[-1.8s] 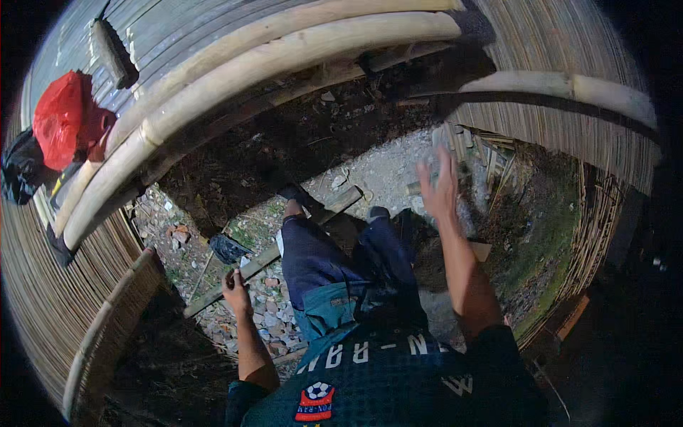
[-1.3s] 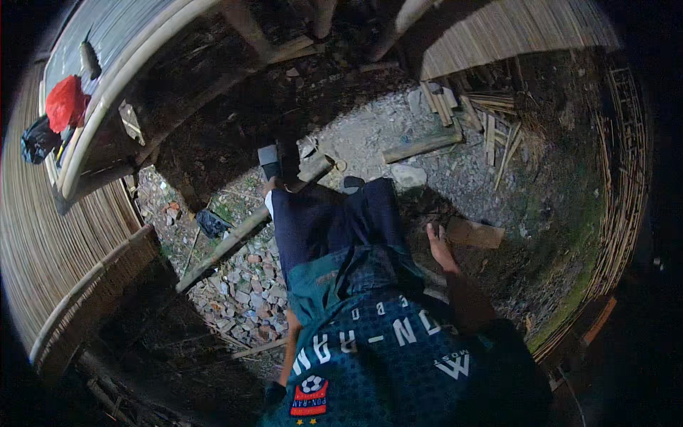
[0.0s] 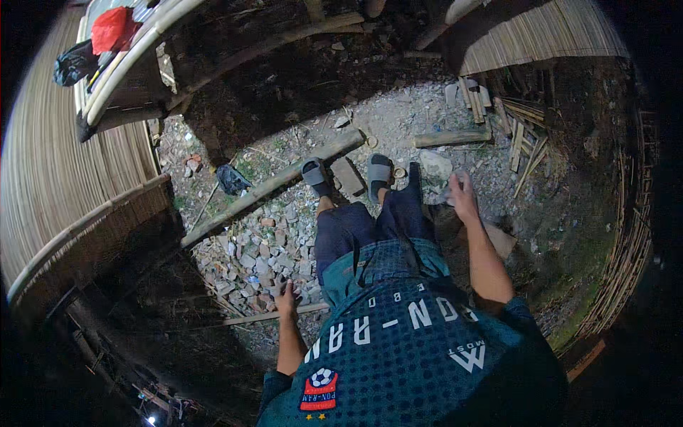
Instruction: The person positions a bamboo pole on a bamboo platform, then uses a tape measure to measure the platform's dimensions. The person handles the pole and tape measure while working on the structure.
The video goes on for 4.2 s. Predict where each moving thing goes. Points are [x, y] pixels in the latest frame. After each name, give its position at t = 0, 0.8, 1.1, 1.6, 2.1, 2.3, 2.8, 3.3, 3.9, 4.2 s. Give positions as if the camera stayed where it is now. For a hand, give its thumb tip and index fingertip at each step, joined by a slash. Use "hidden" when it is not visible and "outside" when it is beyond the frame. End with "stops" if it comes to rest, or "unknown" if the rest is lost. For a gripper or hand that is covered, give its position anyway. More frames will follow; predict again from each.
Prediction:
left hand: [289, 280]/[289, 279] [297, 248]/[294, 247] [297, 244]/[295, 243] [307, 254]/[306, 253] [321, 247]/[323, 248] [315, 247]/[315, 248] [311, 250]/[313, 251] [313, 254]/[314, 254] [313, 265]/[311, 265] [316, 272]/[317, 273]
right hand: [452, 177]/[459, 173] [450, 218]/[460, 210] [448, 207]/[452, 200] [453, 188]/[454, 199] [463, 178]/[466, 177] [455, 175]/[462, 171] [453, 185]/[464, 178] [451, 193]/[463, 184] [450, 201]/[459, 196] [448, 186]/[460, 180]

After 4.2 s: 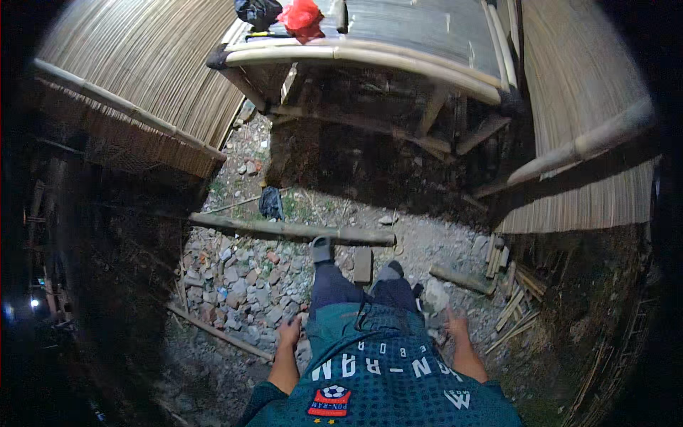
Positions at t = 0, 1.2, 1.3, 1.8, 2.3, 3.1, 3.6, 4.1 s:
tape measure: hidden hidden hidden hidden hidden hidden [299, 316] [283, 319]
left hand: [300, 315]/[298, 317] [237, 269]/[238, 271] [237, 268]/[237, 270] [245, 308]/[245, 307] [233, 348]/[231, 346] [266, 308]/[256, 300] [272, 311]/[268, 306] [281, 317]/[291, 318]
right hand: [446, 307]/[456, 308] [368, 345]/[380, 353] [363, 350]/[373, 359] [372, 365]/[379, 369] [383, 355]/[395, 355] [327, 305]/[340, 298] [292, 320]/[308, 309] [269, 328]/[284, 299]

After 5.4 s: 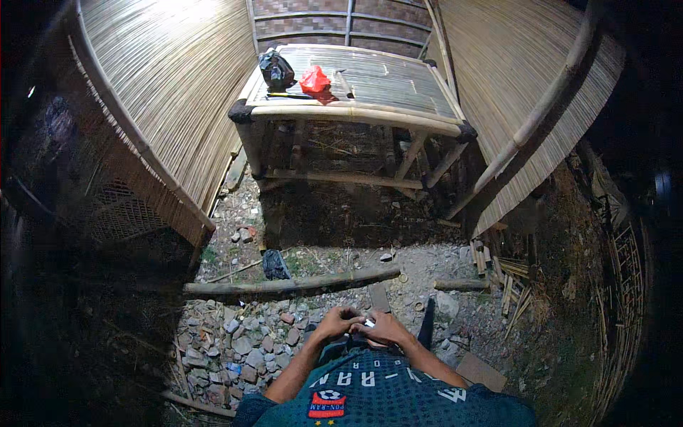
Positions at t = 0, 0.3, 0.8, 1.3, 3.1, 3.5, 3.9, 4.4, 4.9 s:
tape measure: [365, 323] [365, 325] [443, 329] [498, 330] [449, 21] [436, 47] [406, 113] [402, 134] [378, 181]
left hand: [362, 321]/[361, 319] [358, 326]/[358, 319] [225, 272]/[220, 267] [225, 278]/[225, 276] [314, 144]/[316, 137] [309, 144]/[312, 138] [311, 173]/[311, 171] [308, 167]/[310, 163] [298, 154]/[297, 149]
right hand: [353, 328]/[370, 322] [355, 328]/[373, 323] [429, 327]/[441, 319] [497, 333]/[508, 325] unknown

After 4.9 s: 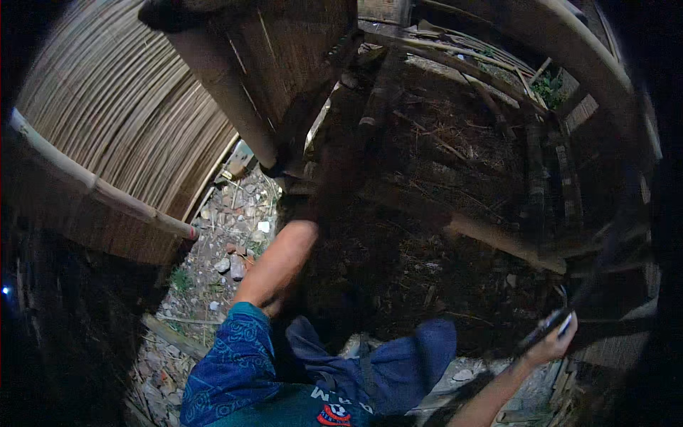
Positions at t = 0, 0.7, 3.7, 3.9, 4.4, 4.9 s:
tape measure: [561, 325] [538, 294] [586, 381] [600, 375] [625, 221] [632, 226]
left hand: [370, 148]/[369, 132] [325, 124]/[316, 118] [342, 132]/[326, 110] [339, 130]/[324, 112] [335, 127]/[326, 119] [336, 127]/[329, 118]
right hand: [566, 320]/[570, 314] [528, 283]/[544, 280] unknown

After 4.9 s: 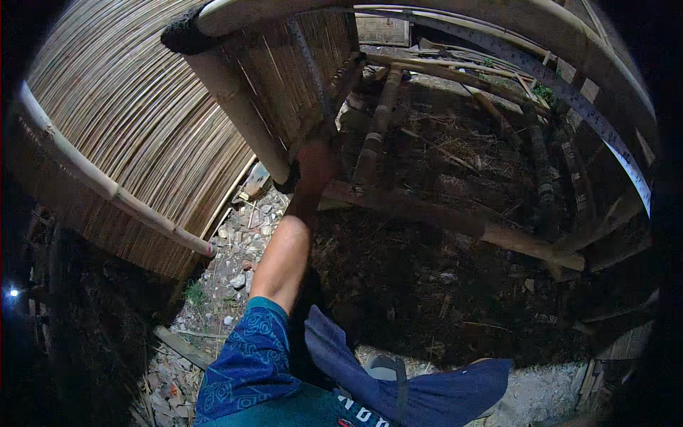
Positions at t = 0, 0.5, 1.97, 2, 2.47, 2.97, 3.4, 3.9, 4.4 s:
tape measure: [638, 187] [637, 173] [632, 155] [632, 155] [632, 154] [632, 154] [631, 154] [635, 157] hidden
left hand: [341, 138]/[334, 131] [344, 138]/[334, 135] [339, 145]/[336, 138] [340, 145]/[337, 137] [340, 142]/[333, 129] [338, 145]/[335, 133] [339, 146]/[331, 129] [342, 142]/[335, 125] [305, 149]/[301, 136]
right hand: [307, 334]/[311, 313] [308, 337]/[312, 312] [314, 339]/[314, 317] [313, 339]/[314, 317] [311, 339]/[313, 316] [314, 338]/[315, 318] [311, 341]/[312, 324] [444, 345]/[460, 326] unknown

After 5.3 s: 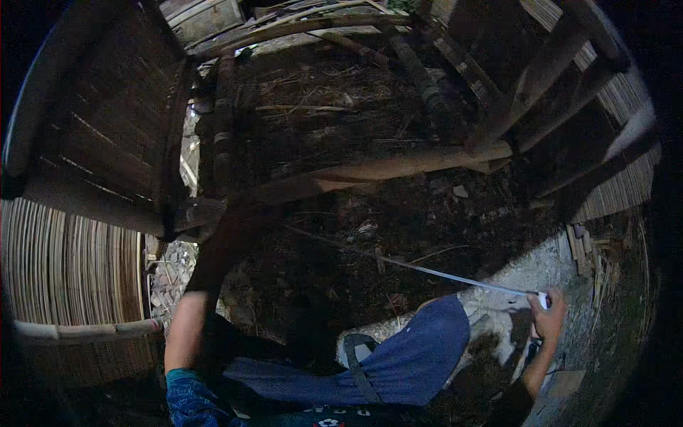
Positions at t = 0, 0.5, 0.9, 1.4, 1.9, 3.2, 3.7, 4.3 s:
tape measure: [543, 302] [428, 283] [414, 282] [417, 283] [370, 289] [357, 293] stops
left hand: [249, 221]/[258, 207] [305, 277]/[321, 261] [297, 281]/[313, 265] [303, 281]/[318, 266] [262, 260]/[266, 219] [337, 278]/[319, 282] stops
right hand: [531, 300]/[542, 294] [403, 271]/[434, 265] [393, 271]/[420, 265] [395, 270]/[424, 269] [346, 275]/[364, 272] [346, 278]/[345, 278] [348, 276]/[351, 276] [351, 276]/[350, 267]

